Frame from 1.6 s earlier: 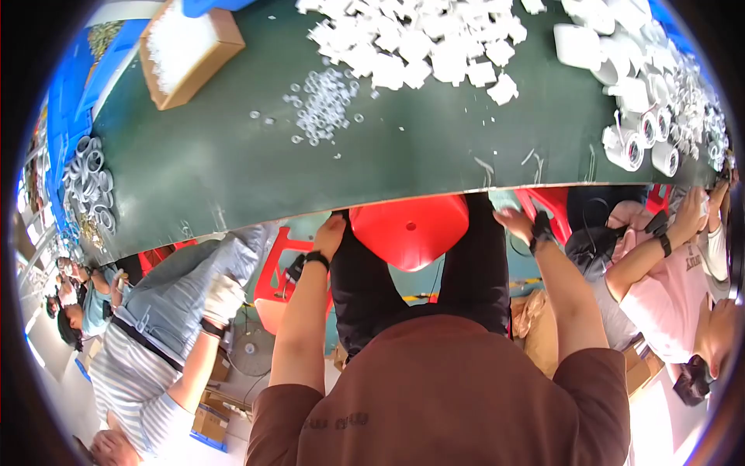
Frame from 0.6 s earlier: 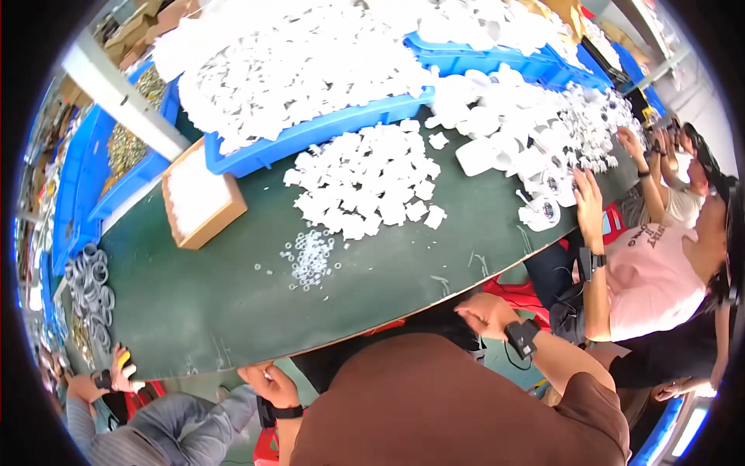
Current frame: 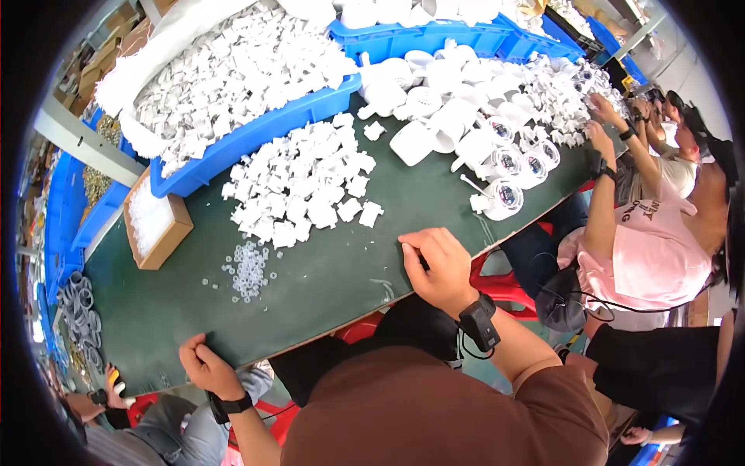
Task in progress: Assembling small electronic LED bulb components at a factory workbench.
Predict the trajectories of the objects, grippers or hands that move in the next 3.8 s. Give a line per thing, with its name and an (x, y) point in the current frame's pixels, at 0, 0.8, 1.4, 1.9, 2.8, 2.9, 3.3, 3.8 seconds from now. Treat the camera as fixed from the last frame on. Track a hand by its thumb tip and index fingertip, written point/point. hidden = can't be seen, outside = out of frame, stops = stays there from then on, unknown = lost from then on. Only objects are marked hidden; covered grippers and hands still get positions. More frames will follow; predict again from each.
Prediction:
white cylindrical lamp housing: (501, 199) (501, 199) (501, 199) (501, 199) (501, 199) (474, 201) (477, 207) (286, 326)
left hand: (196, 346)/(200, 338) (185, 326)/(192, 317) (190, 337)/(193, 328) (193, 345)/(194, 335) (198, 340)/(202, 331) (198, 341)/(202, 331) (207, 346)/(207, 336) (311, 341)/(263, 305)
right hand: (410, 247)/(406, 242) (403, 233)/(405, 227) (502, 199)/(524, 179) (517, 165)/(529, 148) (459, 176)/(475, 143) (472, 206)/(491, 171) (470, 219)/(488, 185) (306, 343)/(297, 285)

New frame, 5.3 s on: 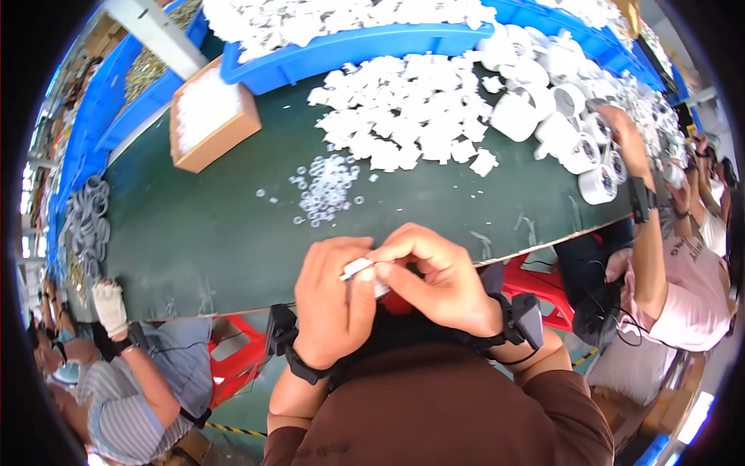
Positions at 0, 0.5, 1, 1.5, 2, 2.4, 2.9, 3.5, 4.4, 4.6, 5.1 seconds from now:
white cylindrical lamp housing: (368, 280) (359, 285) (364, 303) (343, 277) (349, 258) (352, 261) (337, 285) (336, 291) (352, 289) (340, 287) (342, 282)
small white plastic cover: (483, 163) (482, 171) (392, 249) (413, 256) (374, 253) (371, 255) (350, 265) (346, 263) hidden hidden hidden
left hand: (370, 271)/(366, 255) (353, 264)/(355, 255) (357, 267)/(373, 266) (355, 260)/(355, 250) (357, 263)/(357, 228) (365, 270)/(361, 236) (361, 272)/(345, 250) (355, 279)/(347, 255) (390, 266)/(375, 249) (387, 261)/(371, 246) (392, 257)/(374, 243)
right hand: (385, 273)/(374, 262) (497, 177)/(485, 160) (401, 271)/(391, 231) (415, 272)/(395, 233) (376, 279)/(360, 241) (368, 280)/(367, 244) (381, 263)/(367, 249) (367, 263)/(361, 256) (412, 246)/(406, 237) (390, 243)/(386, 239) (394, 234)/(393, 232)

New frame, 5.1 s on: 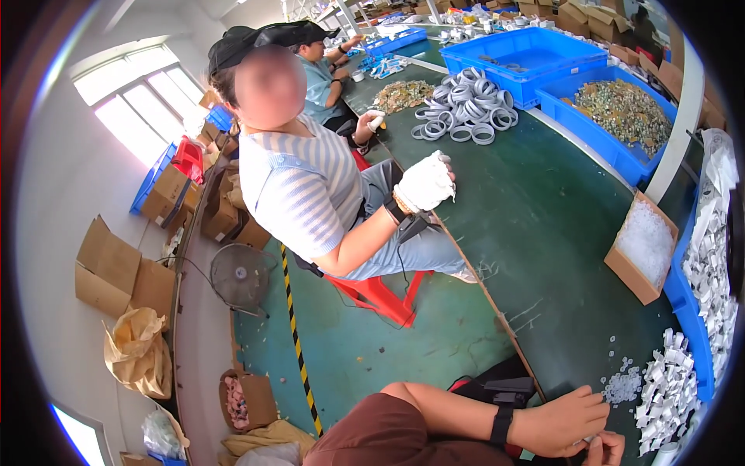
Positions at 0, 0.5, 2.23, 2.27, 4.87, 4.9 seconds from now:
white cylindrical lamp housing: (589, 440) hidden (601, 228) (601, 228) hidden hidden
left hand: (580, 445)/(592, 431) (575, 444)/(575, 438) (562, 353)/(587, 314) (562, 353)/(586, 315) (559, 363)/(575, 348) (557, 367)/(574, 352)

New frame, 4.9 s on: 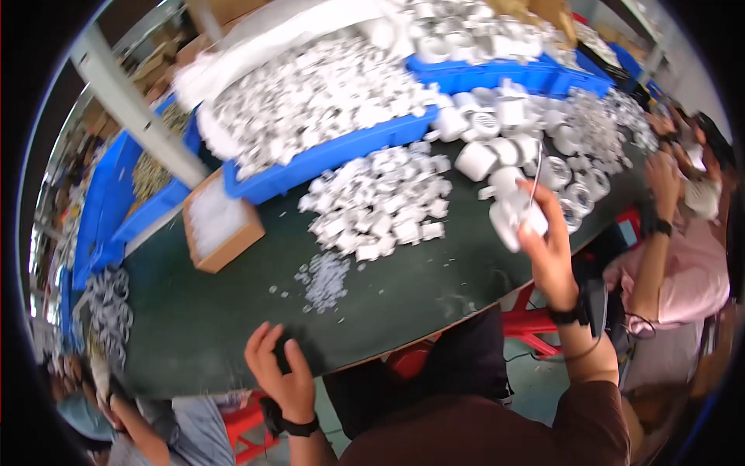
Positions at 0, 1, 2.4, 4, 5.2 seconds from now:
white cylindrical lamp housing: (518, 219) (323, 350) (325, 361) (340, 375) (318, 355)
small white plastic cover: hidden hidden (370, 243) (343, 337) (328, 351)
left hand: (290, 346)/(277, 329) (353, 355)/(327, 325) (317, 346)/(321, 342) (335, 361)/(342, 355) (317, 359)/(316, 333)
right hand: (517, 229)/(522, 181) (352, 356)/(337, 351) (390, 248)/(376, 233) (359, 335)/(355, 325) (336, 364)/(321, 340)

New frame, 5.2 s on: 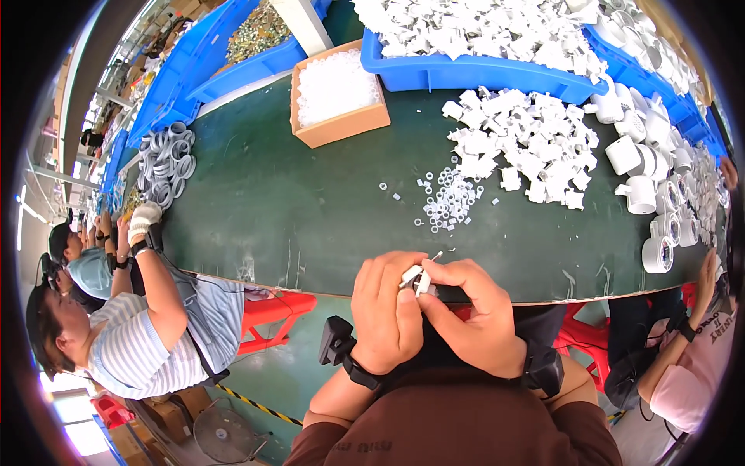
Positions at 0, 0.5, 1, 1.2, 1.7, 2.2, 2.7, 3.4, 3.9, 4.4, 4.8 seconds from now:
white cylindrical lamp housing: (412, 282) (423, 281) (411, 285) (418, 290) (418, 296) (439, 287) (445, 277) (390, 300) (211, 150) stops
white cylindrical lamp housing: (658, 254) (658, 254) (658, 254) (658, 254) (658, 254) (658, 254) (658, 254) (658, 254) (654, 235) (519, 281) (460, 282)
tiny translucent plastic ring: (495, 202) (495, 202) (495, 202) (493, 202) (432, 278) hidden hidden hidden hidden hidden hidden
left hand: (411, 288)/(417, 256) (429, 289)/(423, 257) (426, 287)/(421, 263) (435, 286)/(430, 263) (426, 290)/(427, 269) (438, 286)/(435, 265) (442, 281)/(436, 274) (407, 300)/(406, 289) (365, 275)/(331, 239) (514, 317)/(498, 248) (466, 293)/(454, 253)
right hand: (425, 299)/(424, 267) (424, 294)/(429, 265) (508, 223)/(507, 215) (502, 207)/(500, 195) (444, 286)/(435, 276) (441, 274)/(443, 267) (456, 266)/(451, 260) (427, 294)/(417, 286) (640, 246)/(667, 226) (516, 290)/(534, 236) (478, 279)/(470, 251)

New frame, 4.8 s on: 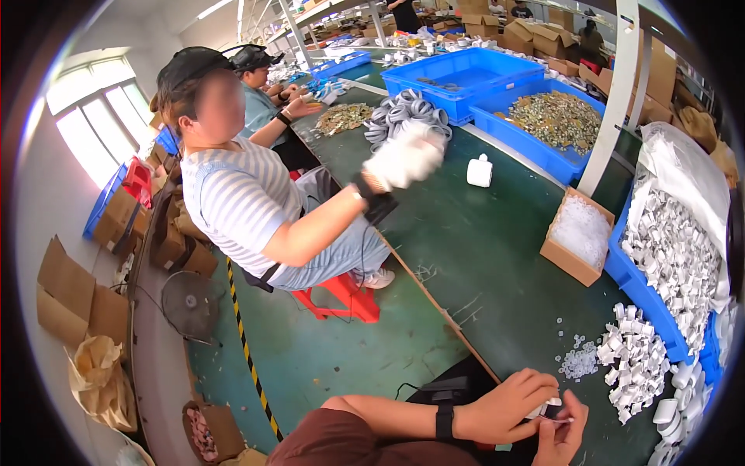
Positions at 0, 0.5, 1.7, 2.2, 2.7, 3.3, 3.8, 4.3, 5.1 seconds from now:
white cylindrical lamp housing: (547, 410) (546, 412) (528, 402) (526, 414) (526, 416) (527, 392) (533, 391) (516, 398) (526, 402)
small white plastic cover: hidden hidden (625, 406) (617, 409) (538, 411) (540, 399) (536, 398) (522, 394) (536, 398)
left hand: (537, 420)/(556, 391) (541, 416)/(551, 404) (532, 400)/(541, 395) (531, 410)/(538, 406) (537, 420)/(551, 406) (531, 391)/(546, 379) (529, 395)/(544, 380) (525, 402)/(534, 385) (528, 404)/(542, 388)
right hand: (550, 417)/(562, 398) (552, 414)/(552, 409) (624, 411)/(634, 404) (617, 416)/(626, 403) (540, 423)/(549, 399) (531, 410)/(553, 387) (525, 410)/(549, 392) (532, 408)/(544, 395) (540, 410)/(543, 399)

